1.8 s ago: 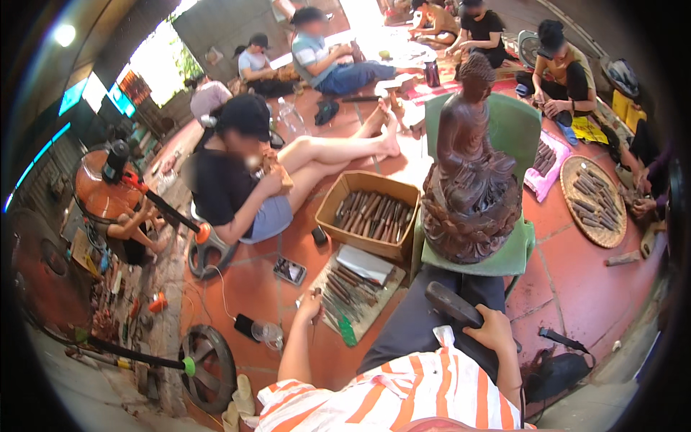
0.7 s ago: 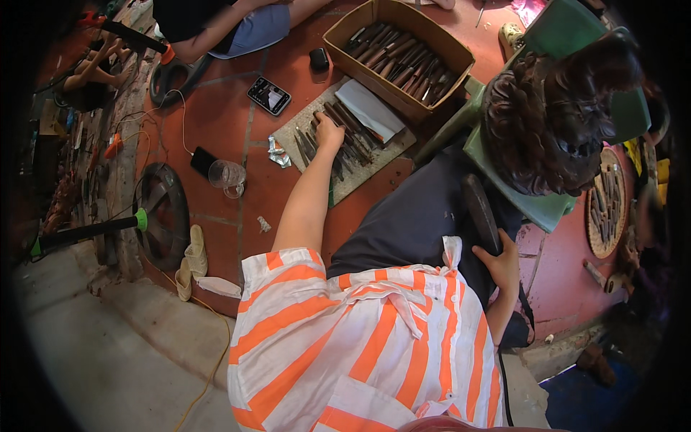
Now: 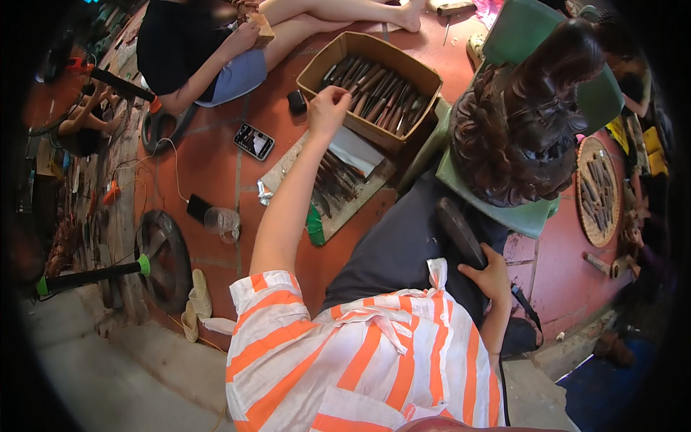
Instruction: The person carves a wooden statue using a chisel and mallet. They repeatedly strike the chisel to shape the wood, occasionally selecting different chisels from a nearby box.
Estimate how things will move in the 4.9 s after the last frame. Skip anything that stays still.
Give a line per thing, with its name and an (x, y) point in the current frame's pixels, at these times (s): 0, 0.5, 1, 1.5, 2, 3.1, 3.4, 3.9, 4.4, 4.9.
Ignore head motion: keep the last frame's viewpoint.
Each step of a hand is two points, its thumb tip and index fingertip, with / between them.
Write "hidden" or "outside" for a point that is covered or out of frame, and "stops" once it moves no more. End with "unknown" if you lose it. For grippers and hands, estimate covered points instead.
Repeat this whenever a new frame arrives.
dark wooden mallet: (462, 237) (464, 237) (462, 238) (463, 241) (461, 240) (523, 274) (548, 355) (536, 297) (544, 326) (551, 285)
wood-handled carving chisel: hidden hidden hidden hidden hidden (521, 309) (556, 271) (554, 241) (566, 236) (563, 233)
left hand: (347, 95)/(344, 93) (324, 86)/(325, 82) (318, 83)/(322, 81) (311, 85)/(315, 84) (317, 89)/(319, 89) (508, 318)/(540, 306) (555, 334)/(556, 304) (569, 268)/(556, 257) (584, 251)/(568, 244) (580, 248)/(565, 242)
right hand: (463, 267)/(475, 254) (463, 267)/(477, 248) (465, 267)/(476, 250) (465, 267)/(476, 252) (463, 267)/(475, 251) (494, 289)/(502, 281) (535, 309)/(546, 316) (514, 283)/(533, 280) (535, 280)/(537, 293) (535, 278)/(539, 287)

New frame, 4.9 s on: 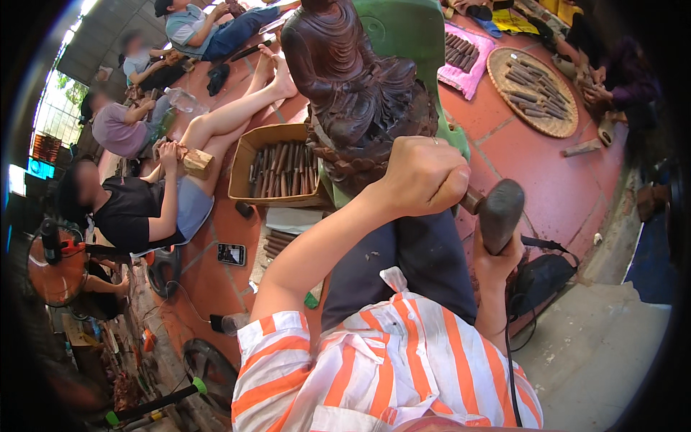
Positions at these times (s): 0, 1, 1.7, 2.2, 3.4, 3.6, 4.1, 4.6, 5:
dark wooden mallet: (500, 219) (535, 244) (505, 205) (537, 227) (533, 236) (537, 227) (530, 215) (510, 218) (535, 246)
wood-handled carving chisel: (434, 176) (439, 176) (439, 166) (457, 184) (448, 168) (456, 151) (446, 181) (449, 169) (447, 156)
left hand: (463, 173)/(449, 179) (469, 177)/(456, 183) (471, 158)/(459, 167) (493, 193)/(474, 196) (475, 157)/(463, 165) (483, 143)/(471, 152) (487, 178)/(468, 185) (477, 163)/(457, 172) (472, 144)/(457, 157)
right hand: (478, 225)/(486, 230) (487, 231)/(497, 240) (478, 222)/(490, 221) (487, 229)/(496, 235) (479, 221)/(492, 222) (481, 218)/(490, 220) (485, 223)/(496, 224) (469, 226)/(479, 229) (478, 223)/(492, 226)

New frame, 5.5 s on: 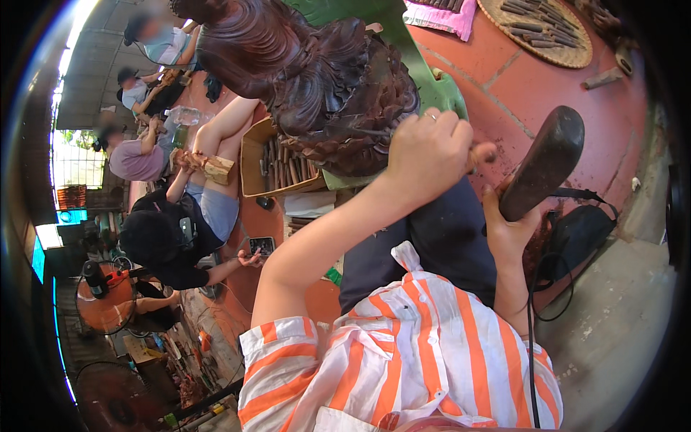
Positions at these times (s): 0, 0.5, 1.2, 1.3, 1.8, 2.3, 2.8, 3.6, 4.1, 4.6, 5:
dark wooden mallet: (539, 170) (540, 180) (499, 174) (528, 177) (536, 189) (532, 191) (549, 209) (505, 164) (548, 177) (540, 180) (560, 241)
wood-handled carving chisel: (430, 148) (412, 148) (398, 135) (420, 134) (418, 148) (402, 156) (370, 128) (395, 123) (437, 165) (403, 155) (376, 138)
left hand: (489, 144)/(455, 144) (449, 140)/(428, 150) (435, 122)/(424, 131) (460, 134)/(439, 141) (455, 145)/(436, 152) (441, 161)/(424, 165) (385, 104)/(398, 121) (417, 96)/(422, 112) (493, 166)/(464, 171) (447, 150)/(427, 158) (402, 127)/(404, 134)
right hand: (485, 189)/(498, 185) (481, 191)/(491, 196) (479, 195)/(494, 182) (483, 189)/(496, 181) (480, 195)/(491, 189) (478, 194)/(488, 199) (484, 195)/(491, 205) (487, 185)/(500, 185) (489, 193)/(500, 189) (482, 196)/(490, 198) (486, 196)/(500, 206)

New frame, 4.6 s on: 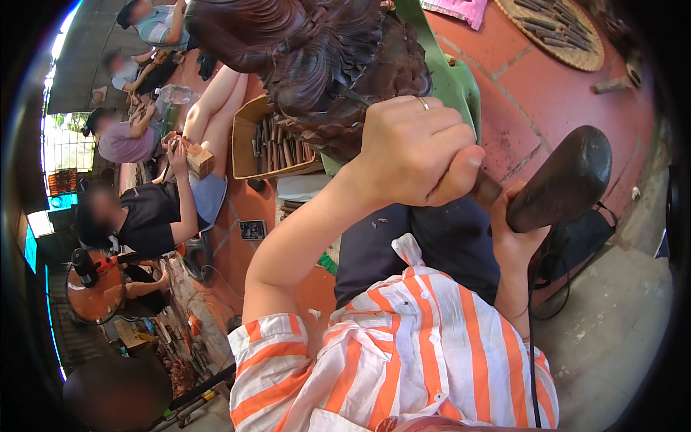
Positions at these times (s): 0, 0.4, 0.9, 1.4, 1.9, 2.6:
dark wooden mallet: (556, 184) (574, 251) (562, 217) (572, 234) (552, 255) (581, 236)
wood-handled carving chisel: (423, 145) (396, 123) (416, 136) (435, 147) (403, 135) (461, 177)
left hand: (475, 145)/(448, 151) (431, 114)/(427, 122) (457, 118)/(438, 129) (490, 151)/(469, 156) (440, 123)/(430, 131) (515, 192)/(486, 191)
right hand: (495, 194)/(503, 197) (502, 195)/(516, 208) (495, 197)/(507, 205) (502, 201)/(519, 207) (496, 197)/(506, 206) (510, 199)/(530, 205)

